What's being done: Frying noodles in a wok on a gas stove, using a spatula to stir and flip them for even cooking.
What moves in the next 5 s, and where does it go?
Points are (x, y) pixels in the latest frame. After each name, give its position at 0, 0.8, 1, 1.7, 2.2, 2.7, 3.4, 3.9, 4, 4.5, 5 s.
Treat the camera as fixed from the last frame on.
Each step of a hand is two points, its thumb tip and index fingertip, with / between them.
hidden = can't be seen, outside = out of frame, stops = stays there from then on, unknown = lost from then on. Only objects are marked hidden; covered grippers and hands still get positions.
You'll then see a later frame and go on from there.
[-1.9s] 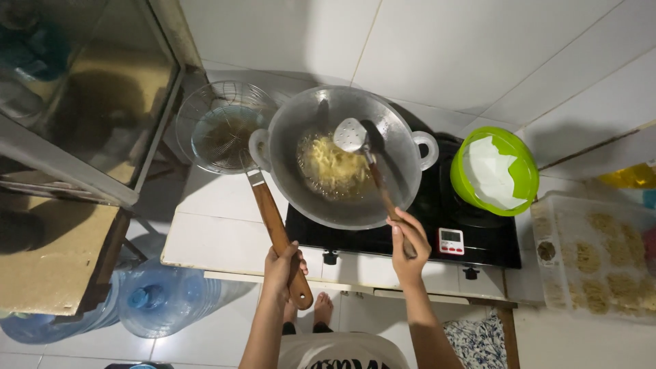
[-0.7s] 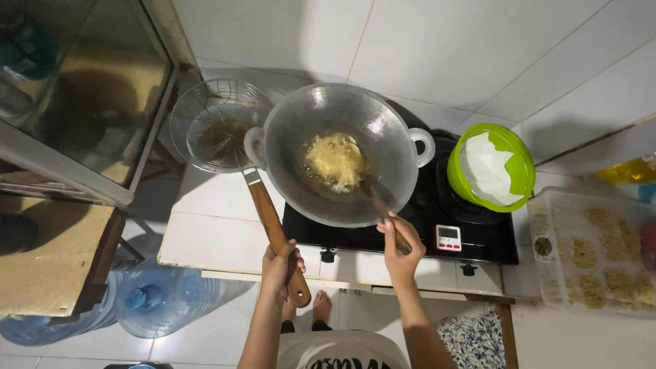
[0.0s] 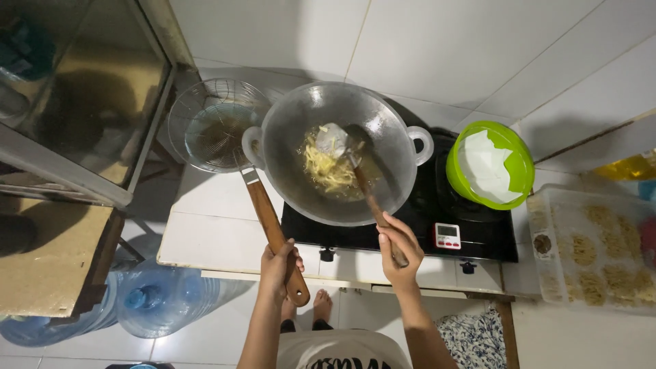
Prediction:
slotted metal spatula with wooden handle: (365, 188) (365, 200) (365, 200) (397, 172) (362, 195) (372, 180) (374, 199) (372, 185) (372, 185) (395, 180) (364, 201)
bunch of yellow noodles: (330, 164) (326, 161) (329, 161) (336, 159) (331, 158) (335, 163) (332, 161) (335, 152) (335, 155) (338, 157) (331, 161)
right hand: (381, 233)/(377, 230) (401, 218)/(390, 219) (403, 220)/(392, 220) (397, 212)/(394, 209) (401, 212)/(389, 212) (389, 224)/(385, 219) (405, 217)/(396, 216) (396, 223)/(388, 219) (390, 228)/(384, 225) (401, 215)/(396, 212) (406, 221)/(394, 221)

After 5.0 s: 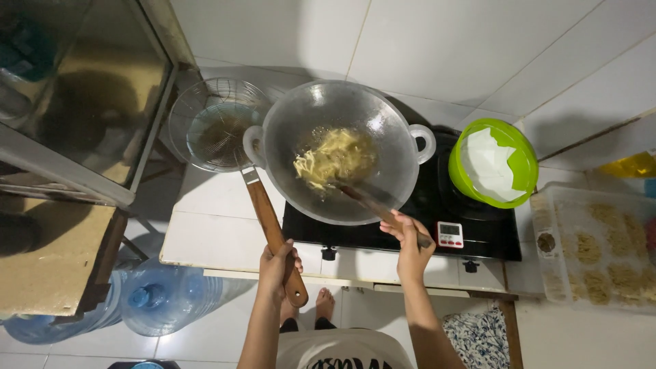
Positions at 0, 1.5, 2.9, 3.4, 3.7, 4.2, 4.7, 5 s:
slotted metal spatula with wooden handle: (365, 200) (401, 174) (377, 179) (383, 191) (371, 198) (378, 179) (385, 180) (371, 183)
right hand: (407, 219)/(395, 219) (405, 218)/(400, 212) (385, 218)/(383, 212) (409, 208)/(402, 205) (413, 210)/(403, 210) (393, 220)/(390, 213) (405, 207)/(401, 202) (389, 220)/(386, 214)

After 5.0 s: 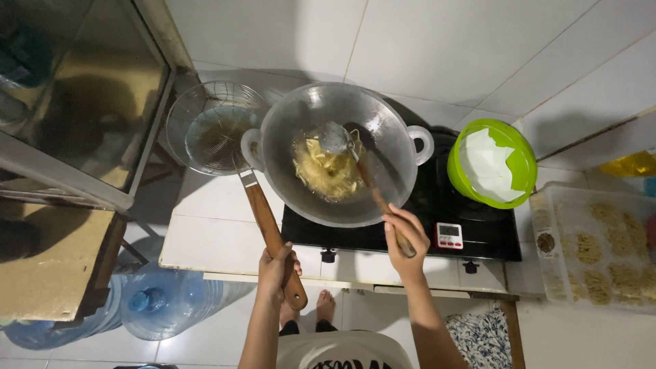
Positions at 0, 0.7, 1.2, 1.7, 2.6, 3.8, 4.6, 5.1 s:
slotted metal spatula with wooden handle: (369, 184) (394, 178) (376, 194) (373, 185) (369, 197) (370, 203) (406, 176) (366, 205)
right hand: (387, 222)/(384, 215) (403, 215)/(400, 208) (405, 208)/(397, 206) (397, 217)/(394, 213) (411, 210)/(399, 210) (410, 215)/(398, 214) (414, 214)/(409, 209) (406, 217)/(393, 217)

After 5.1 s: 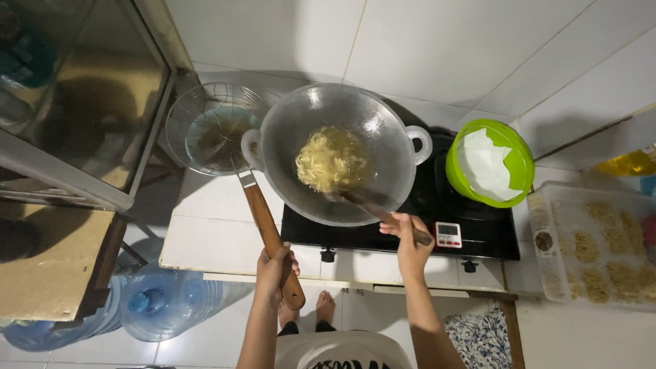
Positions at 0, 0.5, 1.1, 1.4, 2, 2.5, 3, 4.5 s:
slotted metal spatula with wooden handle: (365, 204) (378, 180) (390, 178) (359, 190) (381, 180) (377, 198) (363, 199) (364, 193)
right hand: (406, 216)/(392, 216) (394, 219)/(390, 215) (398, 209)/(397, 202) (388, 207)/(378, 204) (388, 223)/(385, 216) (401, 220)/(391, 218) (388, 218)/(383, 212) (398, 210)/(391, 207)

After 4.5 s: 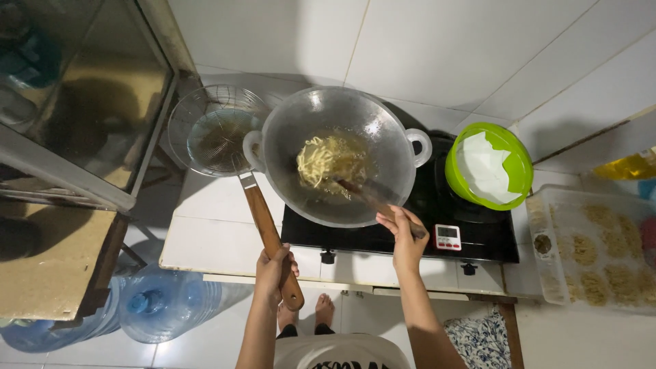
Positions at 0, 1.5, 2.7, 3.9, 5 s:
slotted metal spatula with wooden handle: (364, 195) (374, 189) (373, 196) (365, 202) (374, 170)

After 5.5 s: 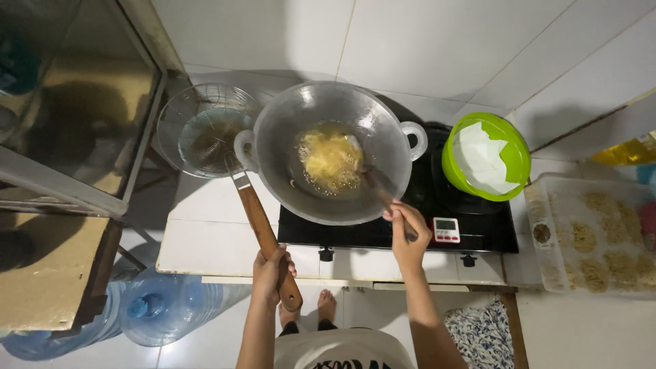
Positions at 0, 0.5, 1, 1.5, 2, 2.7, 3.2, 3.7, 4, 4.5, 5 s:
slotted metal spatula with wooden handle: (379, 187) (359, 198) (361, 191) (387, 172) (366, 198) (379, 174) (372, 186) (354, 187) (354, 198) (364, 191) (385, 183)
bunch of yellow noodles: (331, 159) (326, 159) (324, 159) (326, 157) (321, 162) (326, 160) (320, 161) (311, 162) (323, 162) (321, 163) (328, 161)
right hand: (396, 212)/(391, 206) (382, 216)/(379, 211) (386, 216)/(383, 209) (392, 213)/(390, 204) (400, 211)/(393, 207) (392, 218)/(390, 208) (393, 205)/(388, 200) (390, 225)/(383, 219) (394, 237)/(386, 231) (384, 230)/(378, 223) (402, 212)/(399, 206)

